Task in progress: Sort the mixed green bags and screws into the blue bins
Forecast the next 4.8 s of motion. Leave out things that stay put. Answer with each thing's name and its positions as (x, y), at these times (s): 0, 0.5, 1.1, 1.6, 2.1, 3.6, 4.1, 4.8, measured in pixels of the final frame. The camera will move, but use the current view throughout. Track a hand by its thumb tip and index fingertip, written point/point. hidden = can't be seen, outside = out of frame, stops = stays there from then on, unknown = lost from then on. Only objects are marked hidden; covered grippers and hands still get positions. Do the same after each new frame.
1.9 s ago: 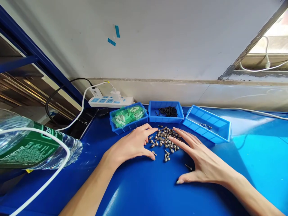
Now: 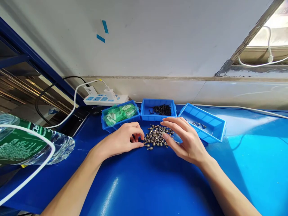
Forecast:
metal screw: (147, 145) (146, 142) (151, 140) (154, 142) (179, 126) hidden hidden hidden
metal screw: hidden hidden hidden hidden (145, 138) (157, 141) hidden hidden
metal screw: hidden hidden hidden hidden hidden hidden (148, 142) (157, 139)
left hand: (146, 145)/(144, 143) (145, 141)/(142, 146) (148, 139)/(149, 141) (151, 141)/(152, 143) (145, 140)/(148, 137) (164, 140)/(146, 135) (145, 141)/(148, 143) (160, 141)/(151, 137)
right hand: (164, 134)/(159, 126) (166, 133)/(160, 128) (156, 144)/(152, 138) (156, 144)/(154, 145) (181, 127)/(178, 128) (157, 145)/(158, 140) (194, 120)/(192, 119) (157, 143)/(156, 141)

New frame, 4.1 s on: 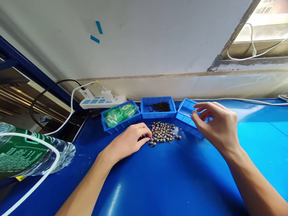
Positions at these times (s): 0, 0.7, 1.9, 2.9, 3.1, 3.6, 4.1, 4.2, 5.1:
metal screw: (151, 138) (161, 134) hidden hidden hidden hidden hidden hidden hidden
metal screw: hidden hidden (152, 136) (161, 134) (162, 134) hidden hidden hidden hidden
left hand: (149, 137)/(152, 140) (164, 135)/(155, 132) (151, 137)/(151, 138) (161, 134)/(150, 127) (158, 130)/(153, 125) (148, 135)/(152, 136) (146, 133)/(147, 137) (149, 132)/(150, 134) (152, 145)/(152, 146)
right hand: (194, 112)/(191, 112) (162, 136)/(160, 135) (185, 116)/(180, 117) (159, 138)/(158, 135) (160, 138)/(161, 135) (194, 113)/(191, 112) (180, 119)/(175, 121) (171, 125)/(167, 125) (195, 111)/(193, 108)

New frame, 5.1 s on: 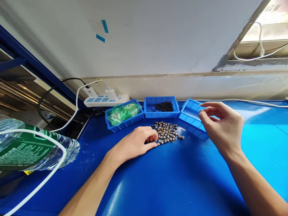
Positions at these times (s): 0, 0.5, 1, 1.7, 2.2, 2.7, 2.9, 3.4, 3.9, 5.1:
metal screw: (158, 143) (155, 134) (162, 130) (166, 135) hidden hidden hidden hidden hidden hidden
metal screw: hidden hidden hidden hidden (155, 136) (164, 132) (165, 134) (172, 131) hidden hidden
metal screw: hidden hidden hidden hidden hidden hidden hidden hidden (155, 130) (166, 134)
left hand: (155, 144)/(155, 145) (153, 134)/(158, 135) (163, 131)/(158, 130) (168, 132)/(161, 131) (151, 136)/(153, 140) (164, 134)/(162, 124) (164, 134)/(161, 122) (160, 129)/(162, 127) (152, 130)/(157, 130) (169, 133)/(162, 133)
right hand: (200, 112)/(198, 108) (183, 117)/(181, 117) (166, 135)/(164, 131) (166, 141)/(166, 137) (197, 115)/(194, 111) (167, 135)/(163, 133) (165, 137)/(163, 137) (169, 133)/(171, 133) (197, 114)/(193, 114) (163, 138)/(164, 136)

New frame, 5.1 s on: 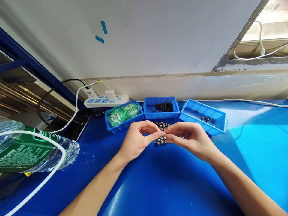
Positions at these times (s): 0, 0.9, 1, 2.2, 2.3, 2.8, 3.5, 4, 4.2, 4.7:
metal screw: hidden (155, 131) (155, 131) (187, 121) (194, 120) (195, 145) (199, 152) hidden hidden hidden
metal screw: hidden hidden hidden hidden hidden hidden (155, 134) (158, 126) (161, 128) (162, 134)
left hand: (169, 134)/(162, 134) (152, 132)/(158, 131) (152, 131)/(158, 131) (157, 132)/(162, 132) (156, 133)/(161, 133) (150, 131)/(157, 132) (152, 134)/(157, 136) (156, 128)/(160, 123) (159, 130)/(162, 120) (159, 134)/(162, 126)
right hand: (163, 138)/(163, 137) (195, 116)/(191, 116) (190, 117)/(186, 119) (187, 122)/(189, 124) (195, 119)/(195, 120) (188, 118)/(185, 119) (205, 152)/(196, 154) (197, 114)/(194, 108) (176, 126)/(170, 125) (163, 137)/(164, 137)

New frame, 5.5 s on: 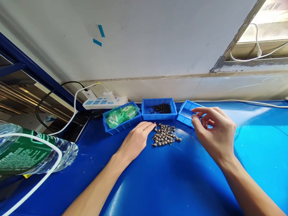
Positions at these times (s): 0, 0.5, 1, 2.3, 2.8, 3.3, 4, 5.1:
metal screw: hidden (153, 127) (162, 137) hidden hidden hidden hidden hidden
metal screw: hidden hidden hidden (155, 130) (163, 136) hidden hidden hidden
metal screw: hidden hidden hidden hidden hidden hidden (151, 128) (192, 118)
left hand: (145, 131)/(158, 126) (150, 128)/(154, 127) (165, 137)/(158, 134) (153, 131)/(155, 129) (165, 138)/(160, 129) (161, 137)/(161, 127) (148, 128)/(152, 130) (154, 137)/(157, 139)
right hand: (195, 115)/(190, 112) (179, 124)/(174, 124) (160, 140)/(159, 137) (177, 123)/(175, 124) (162, 138)/(161, 138) (194, 113)/(191, 116) (177, 124)/(173, 125) (192, 119)/(193, 121)

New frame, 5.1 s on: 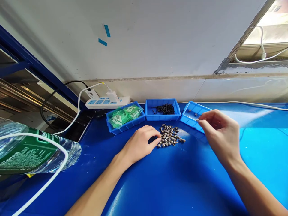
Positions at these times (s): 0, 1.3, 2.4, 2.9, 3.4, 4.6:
metal screw: (161, 138) (167, 136) hidden hidden hidden hidden
metal screw: hidden hidden (159, 138) (159, 136) (166, 135) hidden
left hand: (158, 138)/(161, 139) (167, 135)/(162, 134) (158, 138)/(158, 141) (155, 137)/(158, 139) (162, 136)/(163, 120) (160, 137)/(163, 138)
right hand: (197, 120)/(198, 123) (166, 139)/(165, 138) (187, 120)/(184, 119) (182, 122)/(180, 122) (167, 138)/(164, 135) (186, 123)/(184, 119)

